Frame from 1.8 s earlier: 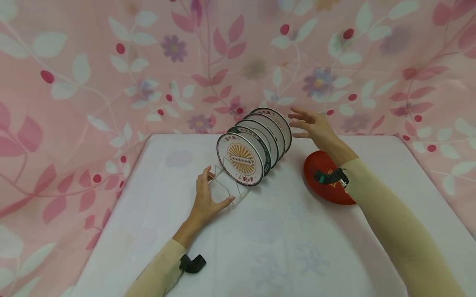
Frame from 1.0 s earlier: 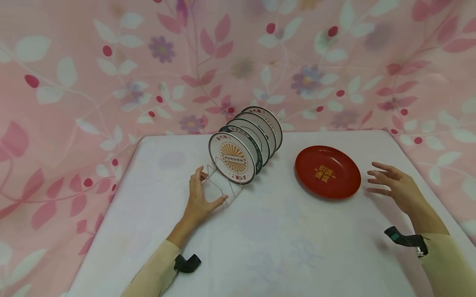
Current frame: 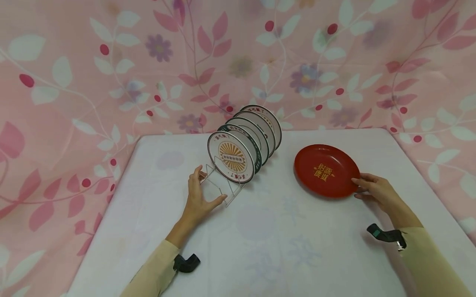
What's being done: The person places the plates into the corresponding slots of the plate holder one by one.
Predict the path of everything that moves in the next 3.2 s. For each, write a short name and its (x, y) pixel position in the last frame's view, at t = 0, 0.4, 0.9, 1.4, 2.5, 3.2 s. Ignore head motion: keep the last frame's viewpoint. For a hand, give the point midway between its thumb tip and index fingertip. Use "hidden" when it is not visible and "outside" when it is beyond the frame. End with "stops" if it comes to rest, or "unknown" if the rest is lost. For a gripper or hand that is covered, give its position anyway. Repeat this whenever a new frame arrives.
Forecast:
red plate with gold characters: (326, 171) (327, 171) (331, 174) hidden (332, 141) (310, 109)

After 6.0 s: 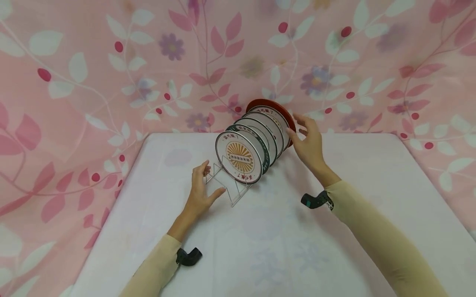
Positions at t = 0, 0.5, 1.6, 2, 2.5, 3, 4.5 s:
white plate with red characters: (264, 134) (264, 134) (264, 136) (262, 138) (259, 141) (255, 144) (254, 145)
white sunburst plate: (270, 129) (270, 129) (270, 129) (265, 130) (261, 132) (255, 135) (253, 136)
red plate with gold characters: (274, 121) (274, 121) (272, 122) (268, 123) (262, 124) (255, 126) (252, 127)
wire plate rack: (231, 183) (231, 183) (234, 184) (239, 188) (251, 193) (257, 197) (261, 200)

